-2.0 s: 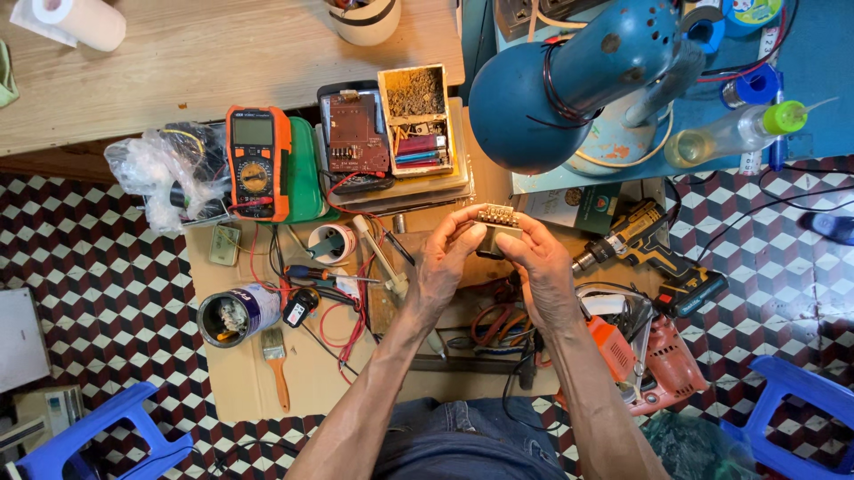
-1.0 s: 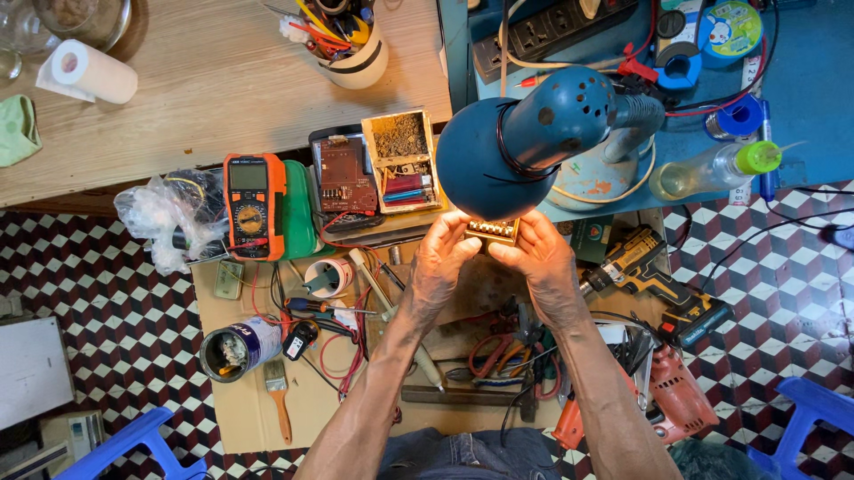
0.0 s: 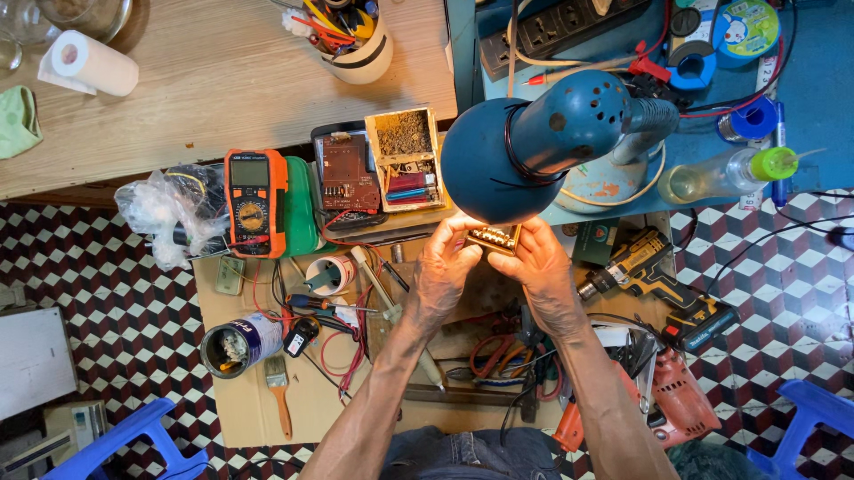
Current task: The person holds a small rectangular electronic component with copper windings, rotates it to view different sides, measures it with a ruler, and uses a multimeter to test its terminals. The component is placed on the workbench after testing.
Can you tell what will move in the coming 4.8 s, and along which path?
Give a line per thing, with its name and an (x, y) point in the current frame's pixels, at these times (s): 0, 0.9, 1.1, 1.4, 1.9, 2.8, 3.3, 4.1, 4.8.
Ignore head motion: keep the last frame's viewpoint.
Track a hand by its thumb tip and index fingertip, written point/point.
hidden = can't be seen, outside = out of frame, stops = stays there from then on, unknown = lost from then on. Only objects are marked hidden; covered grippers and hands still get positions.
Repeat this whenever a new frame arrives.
small rectangular transformer: (492, 237) (458, 286) (461, 288) (465, 290) (467, 292) (445, 299) (455, 295) (458, 311) (471, 296)
left hand: (479, 248)/(484, 224) (481, 301)/(451, 259) (483, 304)/(452, 264) (488, 305)/(452, 262) (483, 305)/(450, 270) (434, 313)/(446, 279) (468, 320)/(448, 272) (466, 327)/(450, 285) (479, 314)/(469, 270)
right hand: (494, 259)/(504, 210) (482, 321)/(481, 271) (485, 307)/(484, 278) (472, 309)/(484, 285) (467, 314)/(487, 285) (488, 313)/(492, 275) (495, 311)/(494, 275) (487, 316)/(492, 287) (497, 296)/(492, 272)

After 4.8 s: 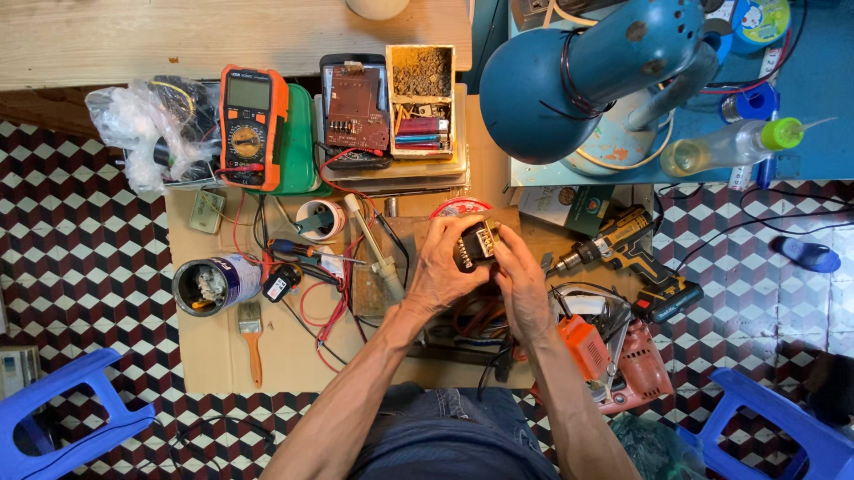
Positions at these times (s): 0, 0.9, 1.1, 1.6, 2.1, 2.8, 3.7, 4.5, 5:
small rectangular transformer: (475, 245) (495, 232) (497, 231) (508, 237) (510, 244) (494, 233) (489, 238) (489, 235) (479, 248)
left hand: (482, 263)/(478, 218) (504, 255)/(481, 205) (505, 255)/(480, 201) (486, 220)/(484, 216) (491, 238)/(485, 232) (472, 231)/(474, 238) (469, 238)/(469, 239) (462, 227)/(471, 235) (454, 241)/(463, 235)
right hand: (504, 246)/(495, 226) (526, 238)/(508, 213) (528, 236)/(507, 211) (540, 233)/(519, 213) (537, 223)/(515, 221) (525, 230)/(510, 222) (512, 236)/(509, 225) (513, 235)/(505, 226) (498, 251)/(493, 236)

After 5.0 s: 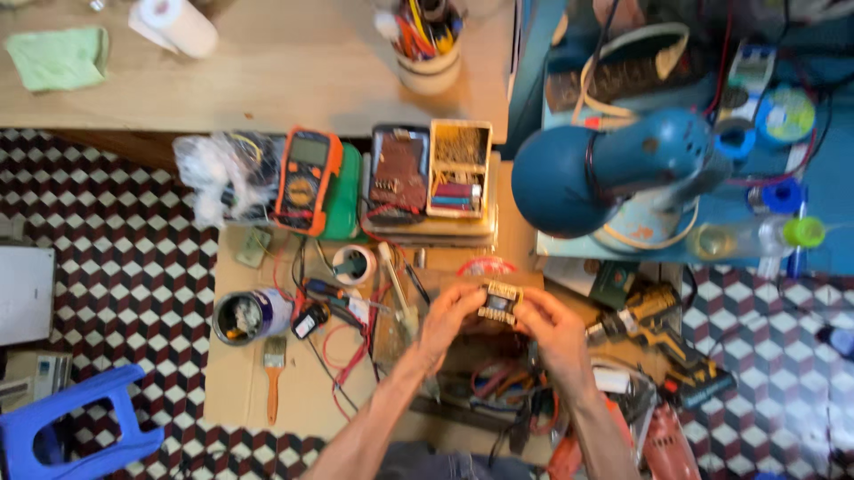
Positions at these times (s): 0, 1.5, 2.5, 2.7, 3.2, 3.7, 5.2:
small rectangular transformer: (499, 303) (342, 301) (414, 362) (401, 344) (360, 322) (378, 312) (422, 343)
white measuring-tape strip ruler: (778, 224) (778, 224) (778, 224) (778, 224) (778, 224) (778, 224) (785, 157)
left hand: (477, 294)/(486, 290) (321, 297)/(339, 286) (387, 358)/(410, 343) (374, 349)/(392, 330) (332, 324)/(352, 307) (349, 311)/(374, 295) (389, 329)/(405, 320)
right hand: (517, 307)/(513, 293) (472, 398)/(478, 397) (543, 388)/(542, 370) (539, 355)/(524, 348) (407, 284)/(409, 277) (381, 331)/(380, 305) (780, 186)/(781, 182)

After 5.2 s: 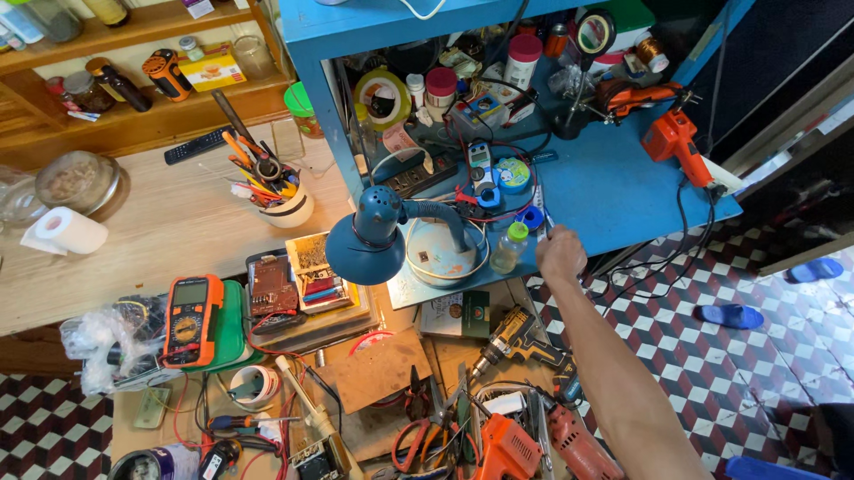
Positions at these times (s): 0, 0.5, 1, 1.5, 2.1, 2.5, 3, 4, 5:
small rectangular transformer: (320, 461) (320, 449) (339, 397) (351, 350) (353, 333) (351, 335) (351, 338) (345, 348) (348, 354)
white measuring-tape strip ruler: (540, 220) (605, 232) (451, 427) (412, 325) (406, 306) (405, 307) (406, 310) (422, 323) (401, 358)
left hand: (281, 456)/(300, 444) (286, 463)/(308, 445) (312, 395)/(334, 388) (329, 351)/(343, 343) (332, 333)/(345, 329) (330, 334)/(341, 331) (331, 338)/(341, 333) (323, 346)/(335, 344) (327, 346)/(342, 350)
right hand: (548, 238)/(550, 236) (584, 261)/(588, 257) (465, 429)/(462, 423) (393, 327)/(402, 328) (383, 319)/(386, 319) (383, 321)/(382, 323) (383, 324)/(383, 325) (419, 347)/(415, 341) (419, 369)/(420, 372)

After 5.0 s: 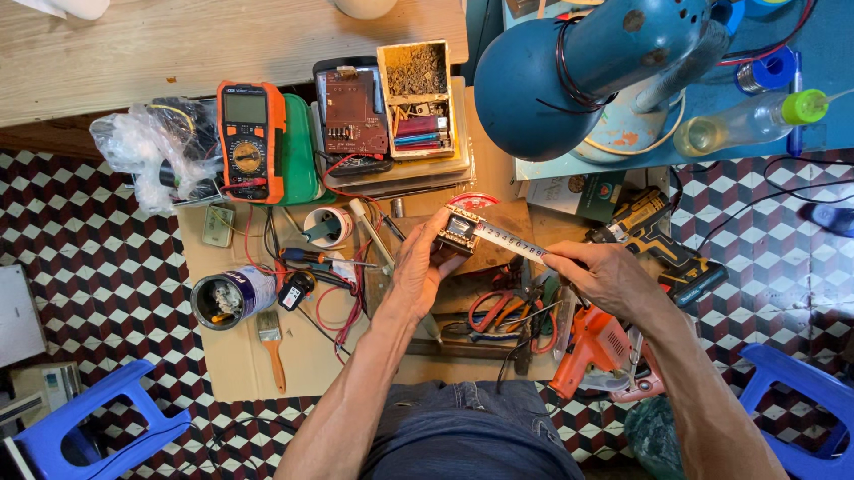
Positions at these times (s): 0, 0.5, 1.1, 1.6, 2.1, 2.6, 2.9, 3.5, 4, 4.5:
small rectangular transformer: (460, 228) (466, 228) (467, 229) (468, 229) (465, 231) (464, 232) (465, 234) (456, 245) (446, 257) (459, 267)
white measuring-tape strip ruler: (540, 255) (538, 243) (536, 241) (534, 243) (533, 242) (531, 243) (532, 246) (552, 278) (529, 284) (519, 276)
left hand: (437, 217)/(449, 219) (445, 217)/(454, 213) (447, 217)/(453, 218) (448, 217)/(454, 219) (446, 218)/(452, 220) (444, 221)/(451, 219) (445, 223)/(452, 221) (435, 239)/(441, 234) (425, 246)/(447, 242) (436, 256)/(452, 252)
right hand: (552, 262)/(545, 259) (545, 245)/(541, 240) (540, 240)/(537, 239) (539, 243)/(537, 244) (537, 241)/(533, 242) (535, 242)/(533, 244) (537, 246)/(534, 246) (554, 281)/(549, 281) (525, 285)/(519, 279) (494, 273)/(493, 263)

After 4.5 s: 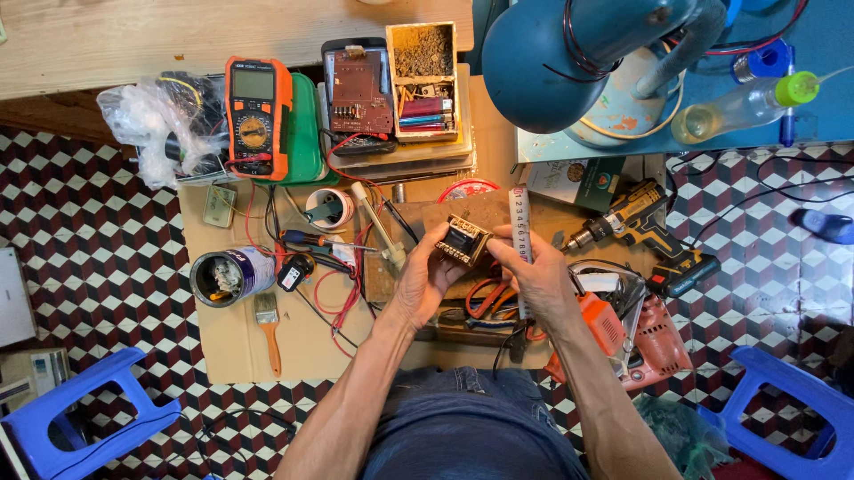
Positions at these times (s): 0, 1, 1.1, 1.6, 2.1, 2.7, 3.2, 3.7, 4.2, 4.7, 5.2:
small rectangular transformer: (463, 240) (474, 243) (475, 243) (459, 227) (466, 229) (477, 226) stops
white measuring-tape strip ruler: (522, 251) (522, 249) (522, 249) (538, 265) (524, 267) (506, 233) stops
left hand: (440, 228)/(456, 226) (450, 238)/(456, 240) (450, 239)/(454, 238) (470, 239)/(449, 223) (475, 239)/(456, 226) (460, 223)/(459, 213) (460, 222)/(459, 212) (459, 218)/(460, 214) stops
right hand: (498, 245)/(496, 238) (505, 236)/(497, 242) (503, 234)/(496, 242) (542, 239)/(529, 250) (515, 253)/(508, 269) (504, 232)/(501, 227) stops

